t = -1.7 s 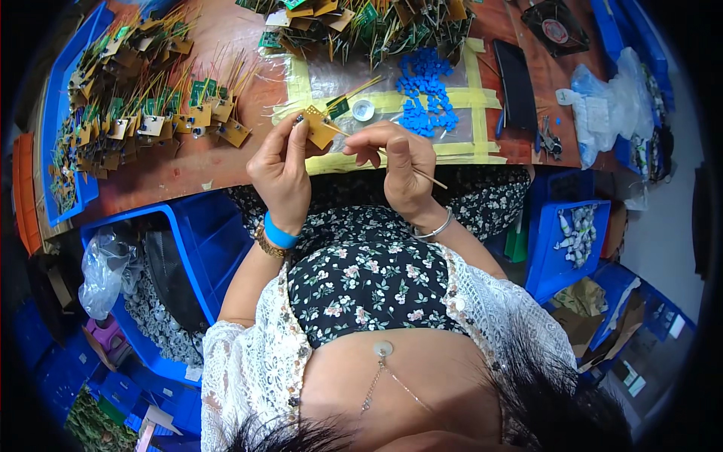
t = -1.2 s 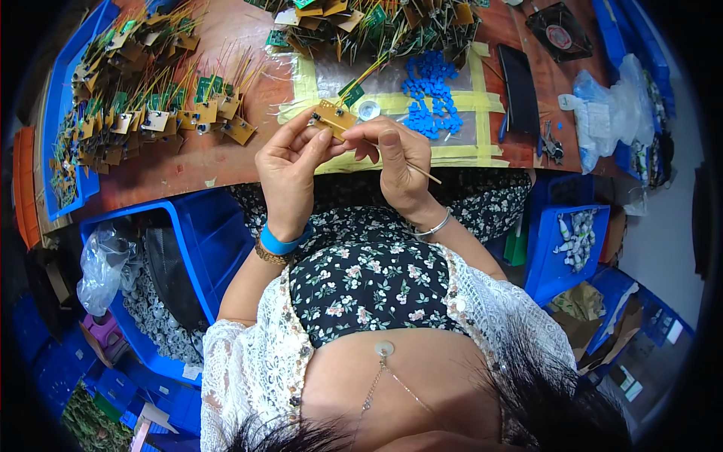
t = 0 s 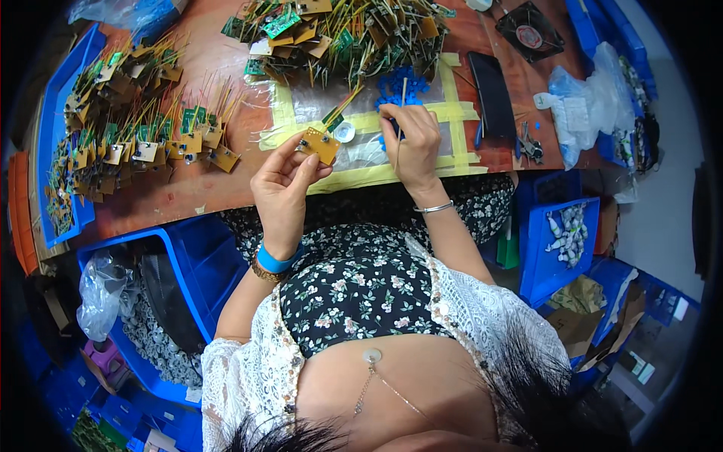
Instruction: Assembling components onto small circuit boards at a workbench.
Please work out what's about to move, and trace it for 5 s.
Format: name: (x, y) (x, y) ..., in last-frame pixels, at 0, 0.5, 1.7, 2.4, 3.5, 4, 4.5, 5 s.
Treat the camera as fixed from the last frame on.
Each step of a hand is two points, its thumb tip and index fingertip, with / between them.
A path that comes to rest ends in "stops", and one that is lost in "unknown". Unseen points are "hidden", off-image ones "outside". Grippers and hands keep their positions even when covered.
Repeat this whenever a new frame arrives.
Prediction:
thin wooden applicator stick: (401, 124) (357, 151) (360, 152) (345, 150) (417, 214) (409, 233) (375, 160) (348, 171)
small brown circuit board with wires: (320, 146) (328, 148) (334, 159) (197, 138) hidden hidden hidden hidden
small blue plastic cap: (385, 114) (325, 140) (322, 148) hidden hidden hidden hidden hidden
left hand: (314, 156)/(306, 131) (331, 156)/(327, 133) (321, 153)/(328, 136) (184, 143)/(184, 132) (60, 229)/(29, 181) (117, 214)/(76, 171) (138, 224)/(89, 194) (236, 144)/(197, 93)
right hand: (387, 121)/(388, 111) (339, 146)/(334, 131) (338, 150)/(334, 134) (317, 153)/(309, 133) (390, 199)/(390, 187) (390, 220)/(388, 215) (361, 149)/(361, 136) (330, 161)/(336, 141)

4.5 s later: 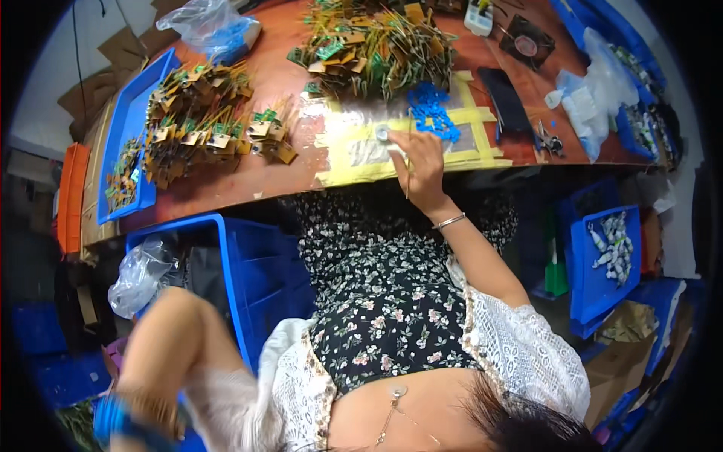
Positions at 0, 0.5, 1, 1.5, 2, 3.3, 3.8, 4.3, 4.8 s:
thin wooden applicator stick: (408, 158) (387, 171) (383, 169) (381, 152) (379, 150) (394, 168) (401, 180) (402, 176) (405, 174)
small bunch of wired circuit boards: (271, 136) (271, 136) (271, 136) (277, 142) (291, 144) (263, 139) (280, 147) (265, 149) (112, 149)
left hand: (219, 145)/(189, 117) (294, 157)/(266, 111) (292, 148)/(274, 112) (287, 146)/(281, 115) (302, 158)/(293, 113) (286, 146)/(278, 121) (297, 166)/(285, 136) (294, 165)/(275, 135) (135, 156)/(120, 138)
right hand: (396, 151)/(394, 136) (372, 164)/(376, 145) (370, 159)/(372, 142) (369, 149)/(371, 133) (366, 145)/(371, 131) (386, 160)/(385, 144) (385, 173)/(382, 158) (394, 169)/(388, 156) (401, 165)/(395, 154)

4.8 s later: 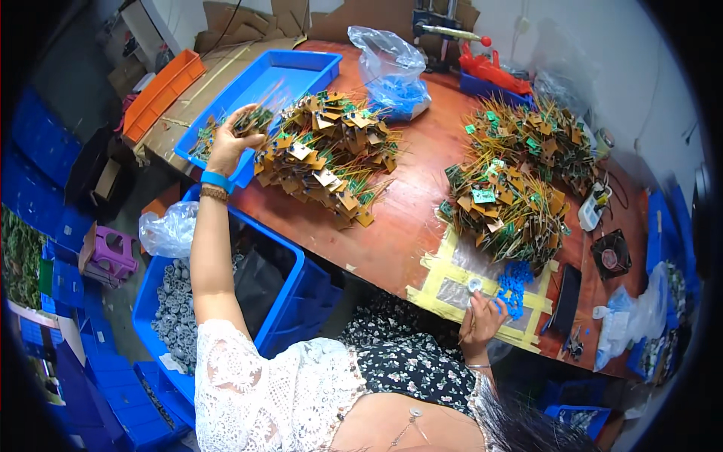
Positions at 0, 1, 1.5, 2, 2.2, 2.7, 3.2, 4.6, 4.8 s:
thin wooden applicator stick: (472, 316) (478, 316) (497, 303) (503, 278) (505, 284) (497, 330) (500, 316) (480, 320) (521, 340)
small brown circuit board with wires: hidden hidden hidden (462, 196) (461, 190) (427, 253) (440, 277) (455, 290) (451, 283)
left hand: (265, 138)/(261, 107) (381, 170)/(379, 154) (458, 174)/(458, 167) (452, 190)/(453, 181) (456, 193)/(451, 177) (417, 249)/(420, 236) (435, 283)/(434, 266) (449, 301)/(450, 278) (445, 295)/(445, 272)
right hand: (473, 307)/(476, 298) (469, 309)/(475, 300) (484, 296)/(491, 286) (487, 269)/(495, 257) (490, 277)/(498, 265) (498, 312)/(490, 293) (501, 296)/(485, 298) (473, 302)/(463, 304) (520, 313)/(495, 311)

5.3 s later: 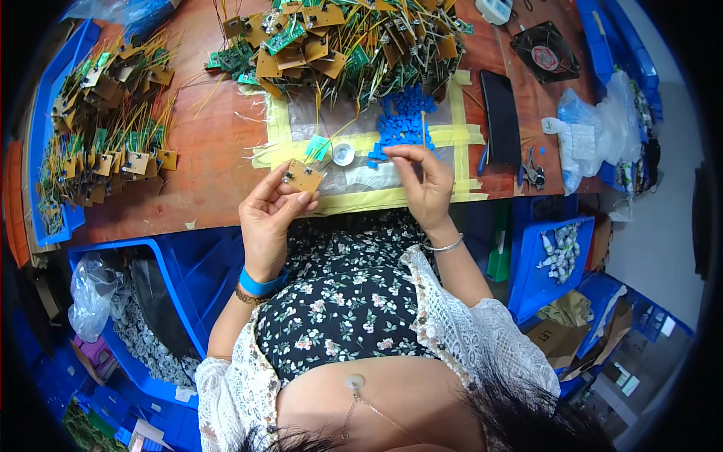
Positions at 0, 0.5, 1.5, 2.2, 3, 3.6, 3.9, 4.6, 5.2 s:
thin wooden applicator stick: (425, 160) (391, 168) (348, 184) (366, 178) (370, 187) (394, 200) (395, 187) (373, 194) (368, 203)
small brown circuit board with wires: (303, 177) (305, 177) (315, 189) (206, 180) (199, 183) stops
small brown circuit board with wires: hidden hidden hidden hidden (222, 47) (194, 98) (249, 166) (318, 175) (318, 174)
small blue plastic cap: (384, 155) (366, 162) (311, 183) hidden hidden hidden hidden hidden hidden
left hand: (306, 195)/(291, 161) (308, 192)/(296, 159) (321, 196)/(318, 165) (203, 179)/(205, 165) (239, 73)/(241, 48) (195, 100)/(187, 83) (229, 157)/(226, 140) (317, 186)/(310, 155) (317, 187)/(310, 154)
right hand: (394, 164)/(387, 155) (374, 168)/(373, 159) (325, 182)/(319, 170) (338, 176)/(329, 164) (345, 175)/(337, 168) (374, 186)/(359, 156) (387, 159)/(360, 165) (377, 172)/(338, 187) (344, 196)/(339, 192)

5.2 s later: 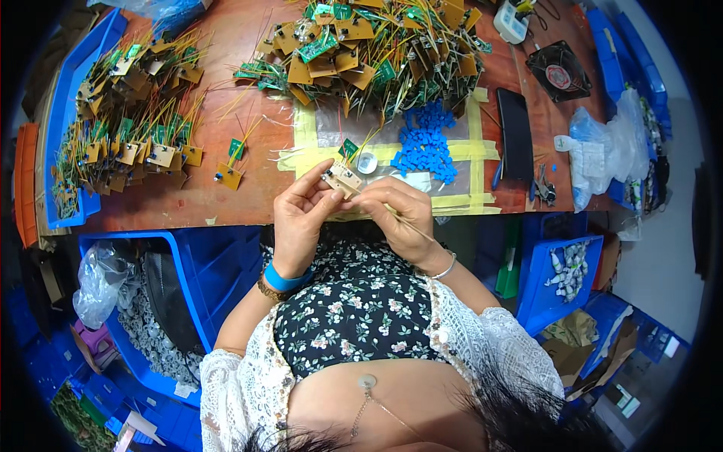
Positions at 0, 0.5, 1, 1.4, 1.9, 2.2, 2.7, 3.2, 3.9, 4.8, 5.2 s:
thin wooden applicator stick: (390, 210) (439, 177) (403, 176) (411, 177) (366, 202) (377, 197) (376, 199) (361, 209) (392, 194) (403, 201) (407, 197)
small brown circuit board with wires: (342, 180) (335, 179) (336, 181) (339, 182) (342, 188) (346, 193) (349, 195) (335, 203) hidden (226, 178) (226, 178)
small brown circuit board with wires: hidden hidden hidden hidden hidden hidden hidden hidden hidden (226, 68) (258, 104)
tangled green and brown circuit boards: hidden hidden hidden hidden hidden hidden hidden (265, 77) (265, 77) (253, 64) (305, 117)
small blue plastic cap: hidden hidden (387, 162) (392, 163) (363, 175) (344, 183) (343, 187) hidden hidden hidden hidden
left hand: (341, 192)/(335, 160) (333, 191)/(327, 159) (335, 193)/(329, 162) (338, 194)/(332, 164) (346, 198)/(343, 167) (347, 199)/(345, 168) (348, 199)/(349, 172) (316, 190)/(326, 176) (250, 79)/(255, 66) (224, 72)/(233, 51) (303, 118)/(291, 89)
right hand: (368, 202)/(363, 198) (418, 170)/(418, 159) (397, 168)/(393, 158) (395, 169)/(395, 160) (353, 194)/(345, 176) (359, 188)/(355, 172) (358, 189)/(353, 175) (342, 194)/(334, 179) (372, 186)/(367, 175) (386, 184)/(381, 176) (390, 183)/(389, 173)

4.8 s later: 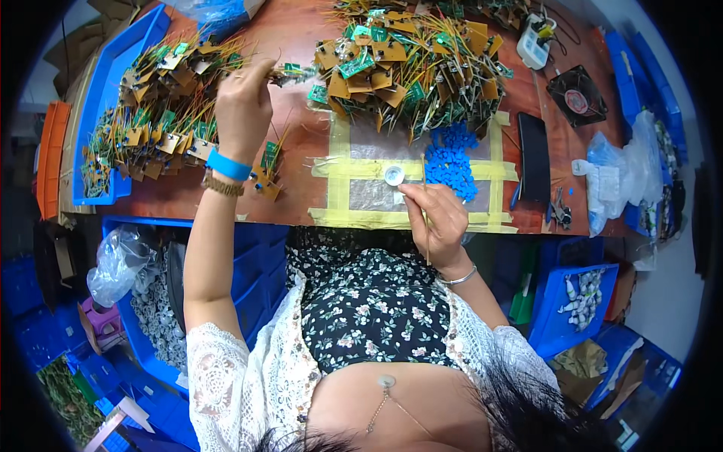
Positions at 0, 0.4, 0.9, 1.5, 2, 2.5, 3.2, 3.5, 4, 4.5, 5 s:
thin wooden applicator stick: (426, 212) (429, 209) (435, 224) (433, 207) (449, 206) (434, 215) (486, 246) (441, 189) (435, 182) (407, 195) (411, 197)
small brown circuit board with wires: (271, 76) (299, 112) (289, 131) (340, 168) (344, 173) (379, 181) (368, 178) (365, 174) (367, 175) (380, 186) (382, 190)
tangled green and brown circuit boards: (298, 75) (343, 127) (373, 145) stops
small blue plastic cap: hidden hidden hidden hidden hidden hidden hidden (427, 175) (420, 168) (378, 179) (381, 181)
left hand: (269, 79)/(278, 61) (340, 129)/(330, 102) (299, 144)/(291, 121) (332, 163)/(338, 142) (335, 164)/(339, 149) (376, 193)/(373, 163) (366, 189)/(363, 159) (361, 185)/(356, 157) (362, 186)/(357, 157) (382, 196)/(381, 168) (383, 198)/(382, 171)
right hand: (411, 196)/(408, 187) (415, 195)/(414, 185) (417, 195)/(415, 182) (421, 181)/(408, 185) (448, 184)/(418, 191) (442, 194)/(400, 198) (472, 206)/(456, 185) (429, 180)/(433, 168) (424, 176)/(427, 164) (391, 189)/(390, 176) (394, 187)/(393, 176)

